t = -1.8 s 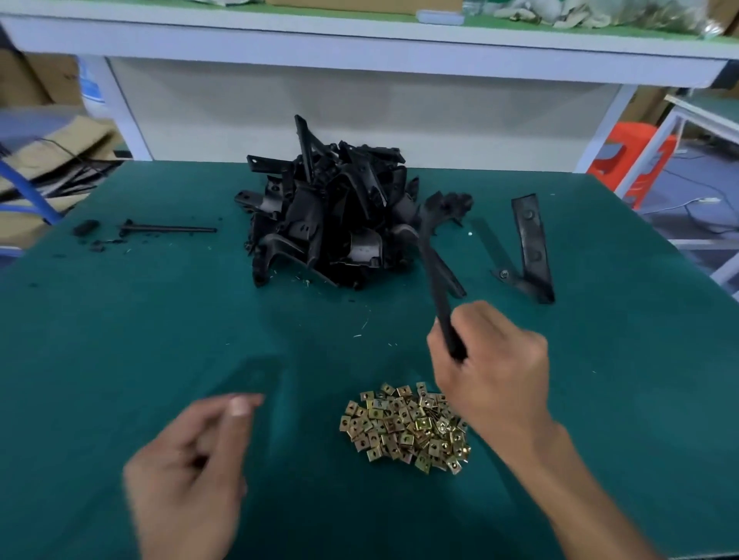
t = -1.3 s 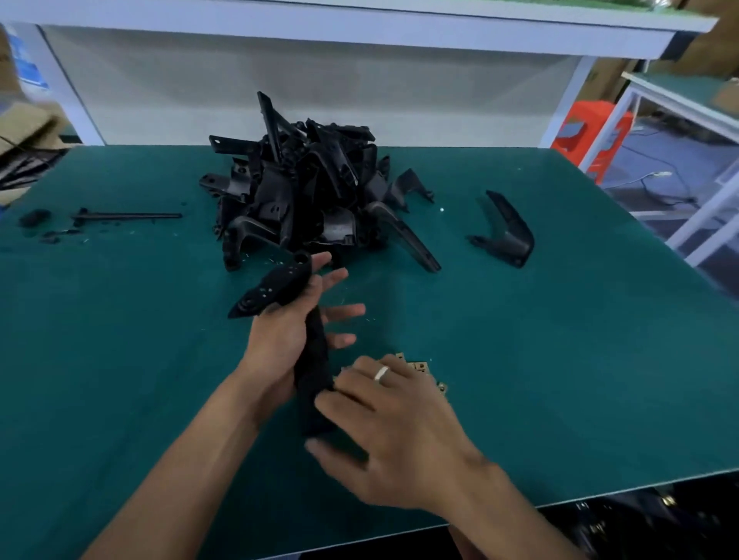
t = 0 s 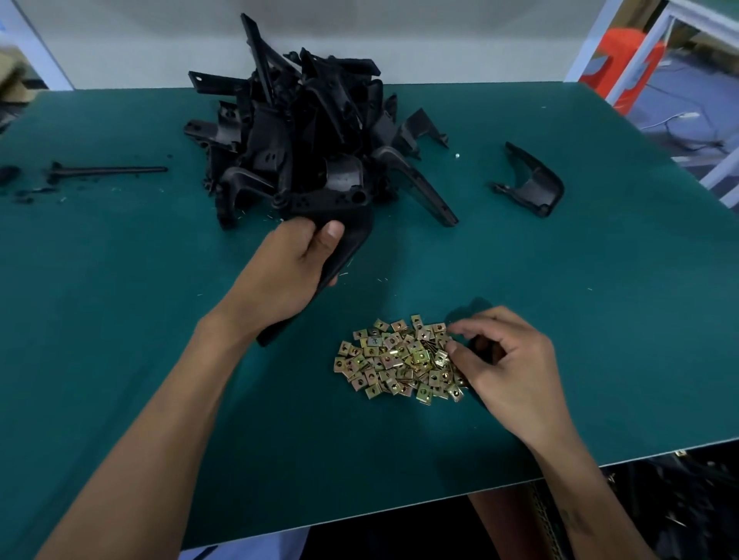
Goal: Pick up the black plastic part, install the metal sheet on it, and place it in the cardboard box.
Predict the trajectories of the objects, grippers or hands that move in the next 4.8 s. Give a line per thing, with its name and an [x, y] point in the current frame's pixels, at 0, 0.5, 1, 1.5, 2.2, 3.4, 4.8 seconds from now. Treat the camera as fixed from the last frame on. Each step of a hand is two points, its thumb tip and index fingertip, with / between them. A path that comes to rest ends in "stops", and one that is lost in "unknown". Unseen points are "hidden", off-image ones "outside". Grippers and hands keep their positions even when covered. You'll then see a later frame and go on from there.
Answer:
black plastic bracket: [344, 233] [351, 233] [376, 262] [378, 262] [369, 238] stops
small brass metal clip: hidden hidden [481, 303] [426, 259] [411, 230] [393, 232] [385, 238]
left hand: [342, 222]/[328, 267] [345, 244]/[336, 273] [382, 277]/[349, 285] [387, 275]/[350, 284] [376, 254]/[341, 257] [375, 246]/[343, 260] [372, 243]/[345, 255]
right hand: [446, 345]/[444, 333] [449, 346]/[443, 337] [489, 305]/[485, 300] [428, 261]/[427, 249] [409, 243]/[407, 219] [397, 230]/[401, 227] [419, 228]/[394, 241]

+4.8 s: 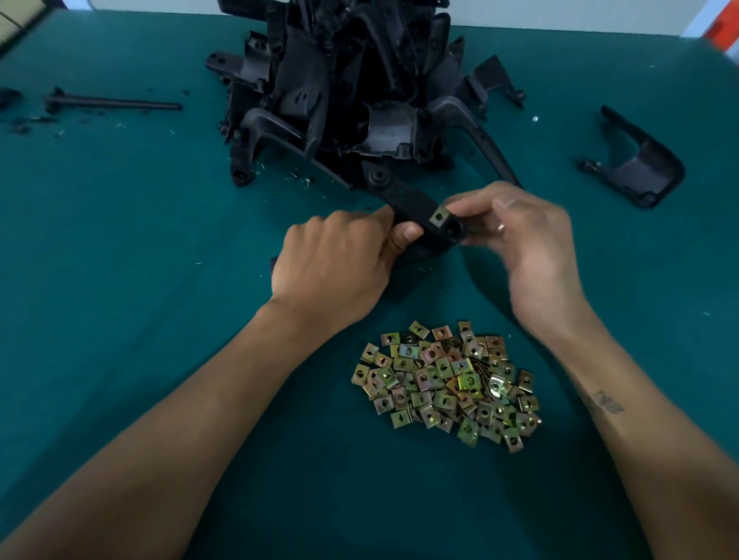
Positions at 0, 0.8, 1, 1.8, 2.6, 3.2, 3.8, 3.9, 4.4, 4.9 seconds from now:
black plastic bracket: [410, 214] [403, 208] [404, 208] [406, 209] [439, 238] [437, 242] [438, 239] [438, 241] [433, 234] [449, 213]
small brass metal clip: [439, 216] [432, 205] [433, 207] [434, 211] [469, 265] [466, 267] [467, 266] [466, 268] hidden hidden
small brass metal clip: hidden hidden hidden [471, 347] [445, 211] [451, 226] [454, 218] [450, 222] [434, 220] [497, 181]
left hand: [421, 221]/[381, 233] [415, 213]/[372, 236] [416, 215]/[373, 237] [416, 218]/[375, 239] [451, 249]/[400, 261] [452, 257]/[395, 261] [451, 254]/[394, 260] [450, 257]/[394, 260] [443, 243]/[399, 249] [418, 222]/[403, 216]
right hand: [489, 207]/[450, 222] [460, 347]/[459, 337] [466, 346]/[465, 338] [462, 359]/[472, 348] [456, 212]/[447, 209] [455, 222]/[447, 230] [458, 218]/[448, 224] [456, 219]/[446, 224] [450, 229]/[435, 229] [518, 187]/[518, 172]

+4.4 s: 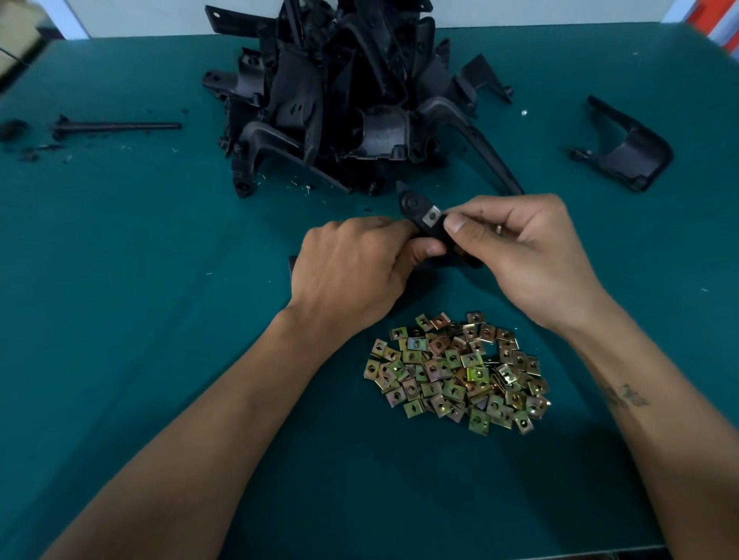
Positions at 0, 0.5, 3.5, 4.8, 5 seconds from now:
black plastic bracket: [432, 230] [446, 208] hidden hidden hidden
black plastic bracket: [634, 152] [634, 152] [372, 208] [395, 227] [395, 223]
small brass metal clip: [432, 216] [489, 174] hidden hidden hidden
left hand: [442, 237]/[400, 246] [416, 219]/[402, 214] [341, 250]/[312, 208] [425, 229]/[375, 249] [424, 225]/[370, 250]
right hand: [448, 224]/[434, 225] [510, 179]/[509, 165] [408, 206]/[411, 171] [480, 319]/[484, 318] [478, 325]/[464, 310]

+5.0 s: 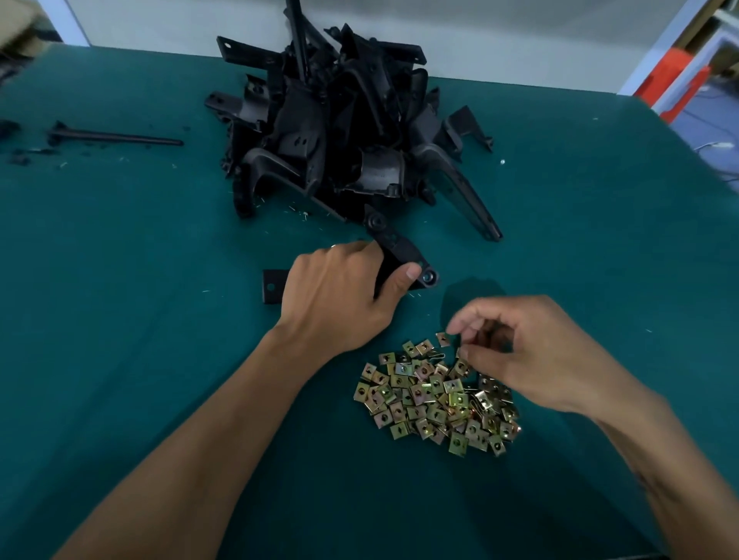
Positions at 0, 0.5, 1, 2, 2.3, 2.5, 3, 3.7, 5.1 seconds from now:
small brass metal clip: hidden hidden [464, 343] [425, 245] [426, 252] [430, 255] [422, 260] [416, 257] [413, 254]
left hand: [416, 262]/[365, 279] [419, 262]/[369, 278] [421, 266]/[369, 280] [402, 253]/[367, 264] [394, 254]/[364, 267] [401, 256]/[369, 266] [391, 259]/[368, 271] [377, 260]/[360, 273] [399, 256]/[364, 272]
right hand: [459, 354]/[448, 340] [473, 369]/[444, 348] [462, 350]/[468, 345] [421, 245]/[434, 239] [420, 251]/[432, 247] [425, 254]/[435, 248] [437, 242]/[429, 254] [438, 235]/[423, 250] [434, 325]/[433, 320]

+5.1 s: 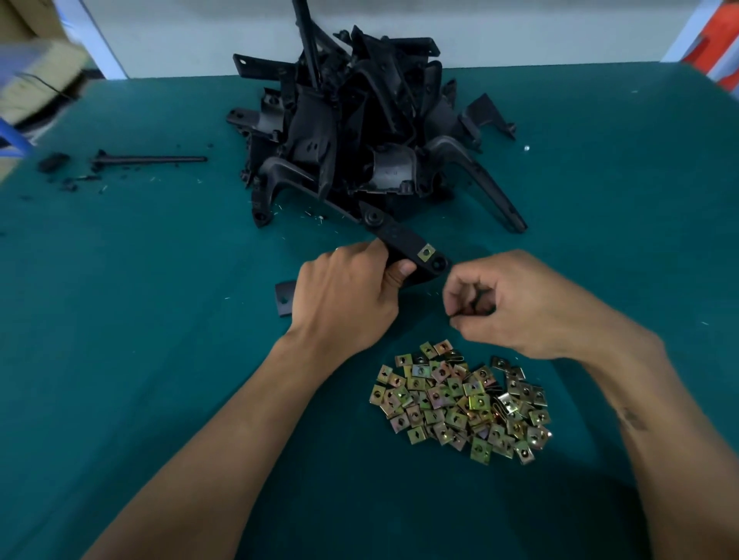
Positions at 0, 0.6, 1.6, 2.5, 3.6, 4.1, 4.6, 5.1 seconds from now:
black plastic bracket: [398, 246] [419, 257] [426, 264] [430, 268] [428, 270] [427, 272] [426, 274] [411, 253]
small brass metal clip: [426, 252] [448, 269] [453, 278] [459, 286] [455, 289] [454, 291] [455, 294] [437, 262]
small brass metal clip: [451, 318] [457, 234] [460, 232] [440, 240] [433, 250] [430, 253] [424, 262] [405, 234]
left hand: [410, 254]/[377, 273] [431, 268]/[395, 275] [436, 275]/[406, 275] [444, 280]/[412, 277] [436, 274]/[401, 289] [438, 272]/[397, 293] [433, 276]/[400, 293] [413, 249]/[380, 277]
right hand: [453, 324]/[450, 319] [459, 236]/[447, 222] [463, 231]/[467, 195] [439, 245]/[458, 212] [435, 243]/[452, 235] [433, 247]/[443, 243] [428, 255]/[437, 252] [441, 250]/[439, 239]

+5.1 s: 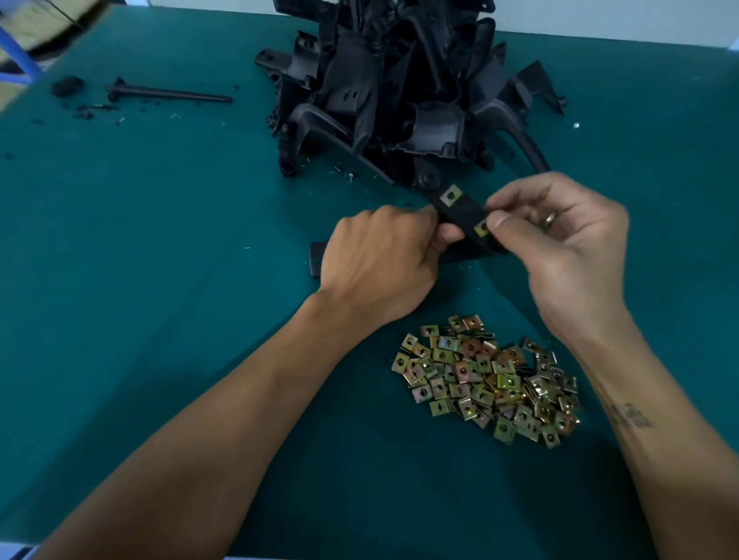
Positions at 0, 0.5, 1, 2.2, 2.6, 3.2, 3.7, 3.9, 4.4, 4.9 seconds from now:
black plastic bracket: [455, 217] [438, 204] [437, 205] hidden hidden hidden hidden hidden hidden hidden
black plastic bracket: [514, 128] [514, 128] [514, 128] [514, 128] [514, 128] [557, 113] [414, 151] [403, 156] [434, 199] [429, 210]
small brass metal clip: [483, 229] [469, 209] [465, 209] hidden hidden hidden hidden hidden hidden hidden
small brass metal clip: [450, 195] [431, 181] [425, 184] hidden hidden hidden hidden hidden hidden hidden
left hand: [458, 212]/[416, 240] [442, 205]/[408, 230] [427, 210]/[403, 234] outside outside [433, 198]/[453, 207] [407, 148]/[435, 150] [413, 153]/[417, 148] [440, 177]/[448, 189] [440, 197]/[459, 195]
right hand: [487, 217]/[488, 204] [467, 219]/[481, 202] [469, 217]/[480, 203] outside outside [573, 150]/[582, 173] [423, 224]/[439, 262] [459, 266]/[460, 264] [468, 324]/[471, 318] [479, 330]/[495, 331]

